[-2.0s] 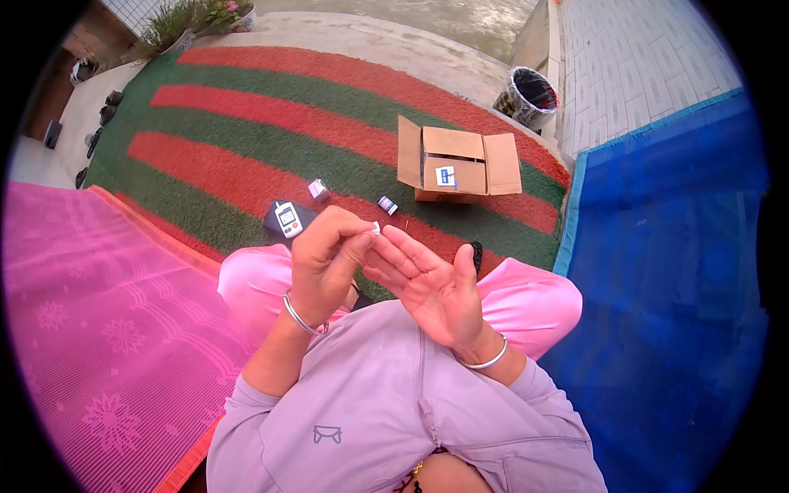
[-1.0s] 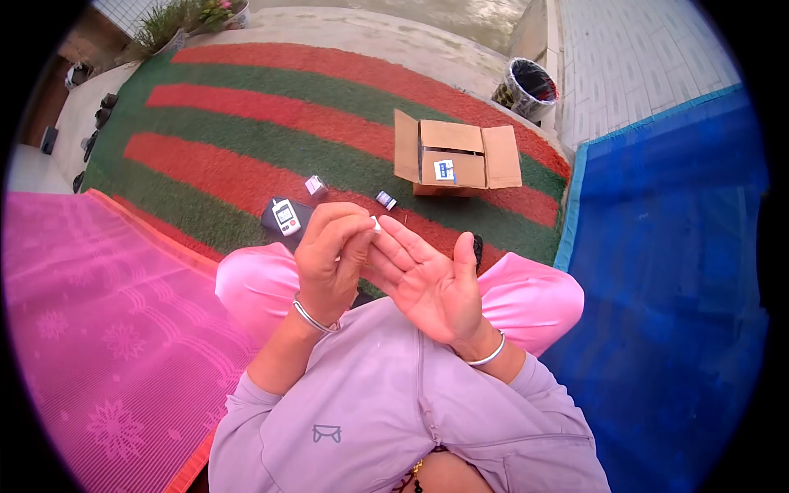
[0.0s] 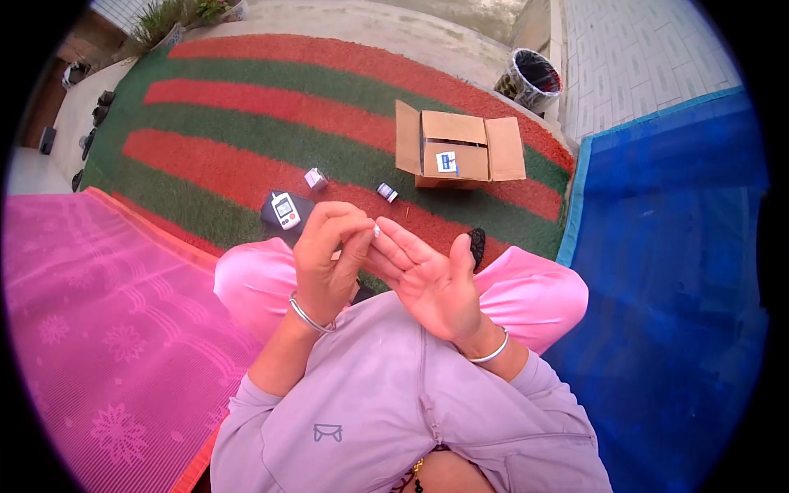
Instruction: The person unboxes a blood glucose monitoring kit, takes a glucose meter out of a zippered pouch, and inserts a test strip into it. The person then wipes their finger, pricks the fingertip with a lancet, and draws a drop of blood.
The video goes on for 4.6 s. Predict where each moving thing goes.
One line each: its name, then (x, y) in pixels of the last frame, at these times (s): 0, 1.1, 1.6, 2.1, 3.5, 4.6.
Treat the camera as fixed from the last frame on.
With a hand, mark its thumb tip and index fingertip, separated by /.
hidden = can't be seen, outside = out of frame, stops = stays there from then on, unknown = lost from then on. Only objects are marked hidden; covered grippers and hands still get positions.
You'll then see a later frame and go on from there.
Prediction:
small white alcohol wipe: (376, 230) (367, 248) (376, 231) (366, 196) (433, 154) (429, 158)
small blue lancet: (457, 170) (457, 170) (457, 170) (457, 170) (457, 170) (468, 149)
left hand: (367, 231)/(366, 226) (363, 239)/(360, 239) (372, 238)/(373, 226) (360, 187)/(370, 189) (454, 166)/(449, 165) (460, 150)/(464, 141)
right hand: (469, 228)/(377, 222) (451, 253)/(369, 240) (460, 238)/(379, 229) (474, 228)/(402, 223) (465, 224)/(434, 214) (501, 173)/(486, 157)

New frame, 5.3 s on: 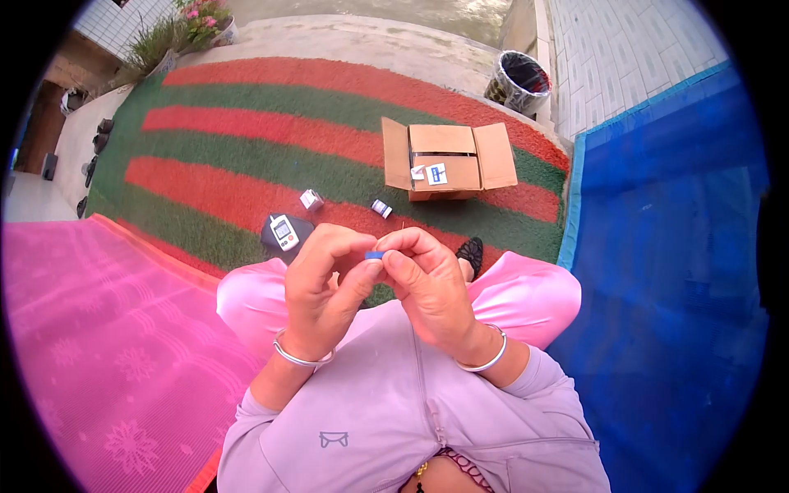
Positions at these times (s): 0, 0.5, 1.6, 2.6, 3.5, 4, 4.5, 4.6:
small blue lancet: (374, 255) (311, 270) (313, 271) (311, 270) stops
left hand: (376, 263)/(371, 246) (303, 275)/(301, 264) (307, 273)/(303, 266) stops
right hand: (392, 254)/(380, 245) (443, 245)/(350, 236) unknown

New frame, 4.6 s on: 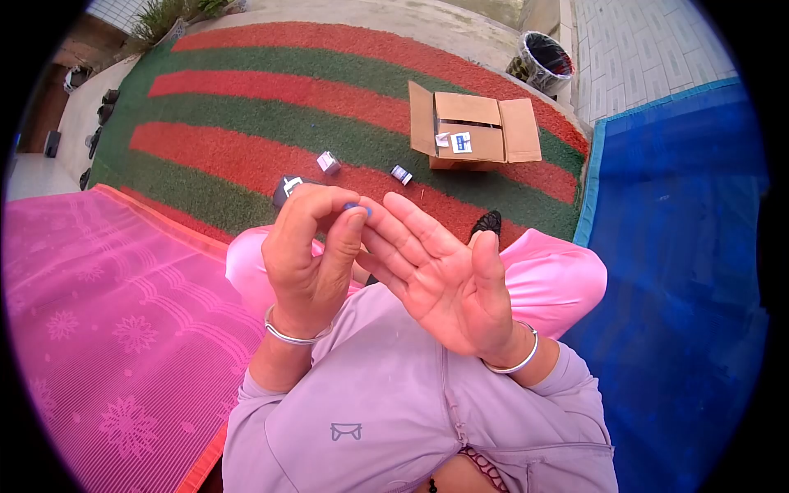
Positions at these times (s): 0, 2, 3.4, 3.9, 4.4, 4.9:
small blue lancet: (359, 208) (361, 208) (389, 171) hidden hidden hidden
left hand: (358, 211)/(351, 200) (363, 209)/(357, 205) (379, 165)/(388, 164) (453, 146)/(453, 150) (458, 122)/(458, 123) (454, 182)/(464, 152)

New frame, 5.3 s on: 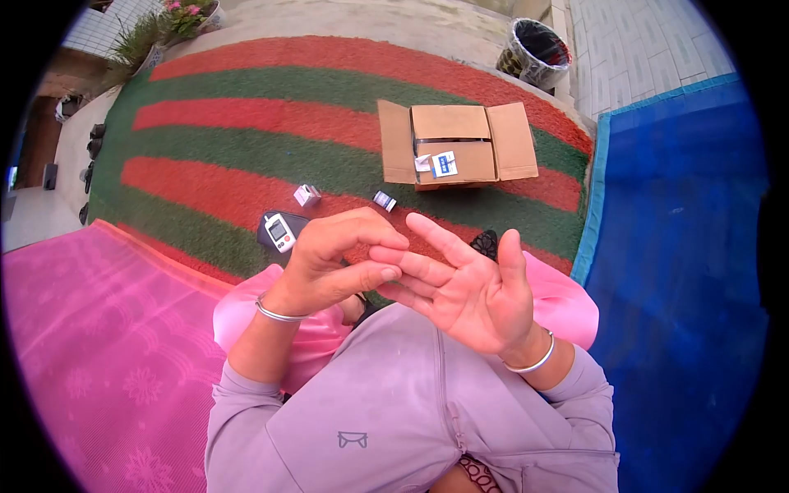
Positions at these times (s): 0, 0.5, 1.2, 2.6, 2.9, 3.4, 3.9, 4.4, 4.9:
left hand: (392, 273)/(398, 244) (385, 269)/(393, 246) (400, 262)/(393, 207) (385, 263)/(395, 239) (391, 255)/(394, 238) (440, 303)/(399, 218) (385, 315)/(384, 294) (371, 322)/(371, 311) (341, 332)/(361, 333)
right hand: (516, 222)/(407, 215) (506, 225)/(398, 220) (530, 229)/(422, 196) (519, 223)/(408, 215) (514, 224)/(403, 214) (527, 259)/(428, 210) (499, 334)/(390, 276) (475, 360)/(376, 302) (484, 356)/(388, 304)

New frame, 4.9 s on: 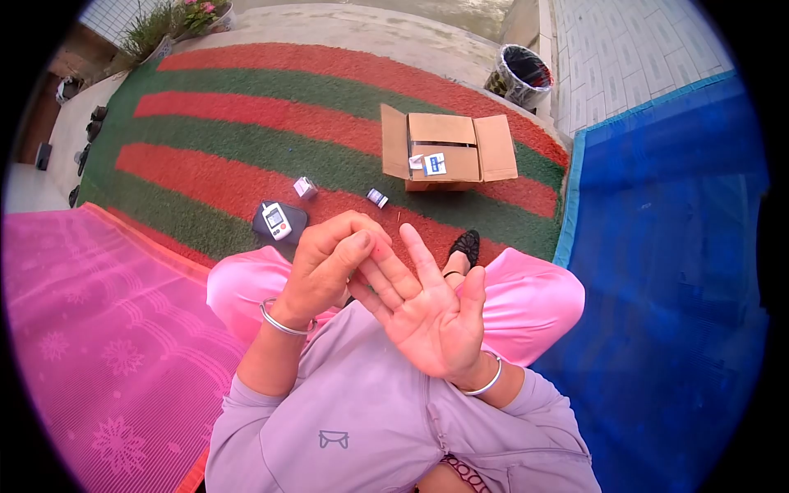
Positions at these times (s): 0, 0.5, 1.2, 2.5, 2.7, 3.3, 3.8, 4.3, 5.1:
small white alcohol wipe: (415, 163) (415, 163) (415, 163) (415, 163) (415, 163) (424, 161) (437, 136) (478, 159) (455, 131)
left hand: (369, 234)/(382, 244) (370, 246)/(376, 254) (370, 276)/(374, 263) (375, 287)/(378, 268) (381, 275)/(387, 254) (423, 153)/(417, 153) (433, 126)/(432, 125) (474, 153)/(483, 140) (455, 125)/(451, 124)
right hand: (487, 260)/(405, 224) (476, 268)/(388, 240) (483, 252)/(386, 243) unknown

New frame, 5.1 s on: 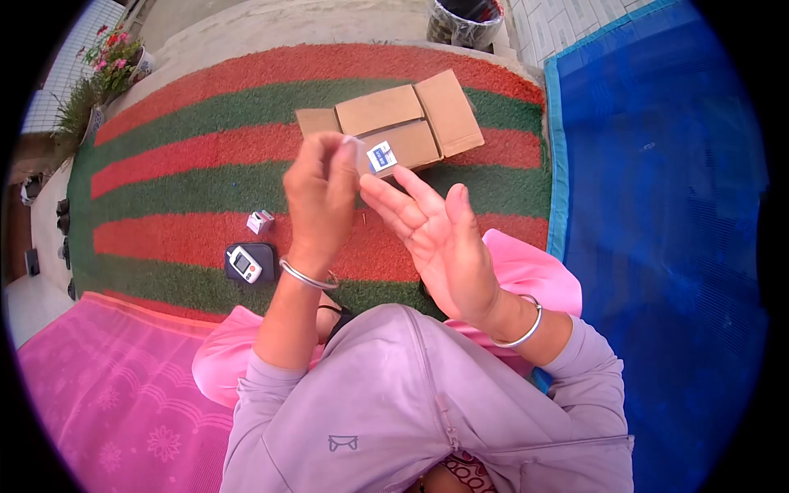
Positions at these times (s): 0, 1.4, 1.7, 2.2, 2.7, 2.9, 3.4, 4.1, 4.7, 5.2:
small white alcohol wipe: (356, 153) (394, 152) stops
small blue lancet: hidden hidden (381, 136) (309, 210) (269, 242) (283, 242) (288, 256) (251, 233) (253, 232) (259, 230)
left hand: (351, 147)/(348, 146) (375, 168)/(374, 167) (374, 140)/(379, 140) (289, 220)/(307, 204) (263, 259)/(256, 241) (273, 254)/(270, 239) (284, 267)/(277, 244) (244, 239)/(240, 231) (249, 238)/(244, 230) (259, 236)/(251, 229)
right hand: (462, 184)/(395, 166) (513, 149)/(467, 129) (502, 152)/(459, 133) unknown

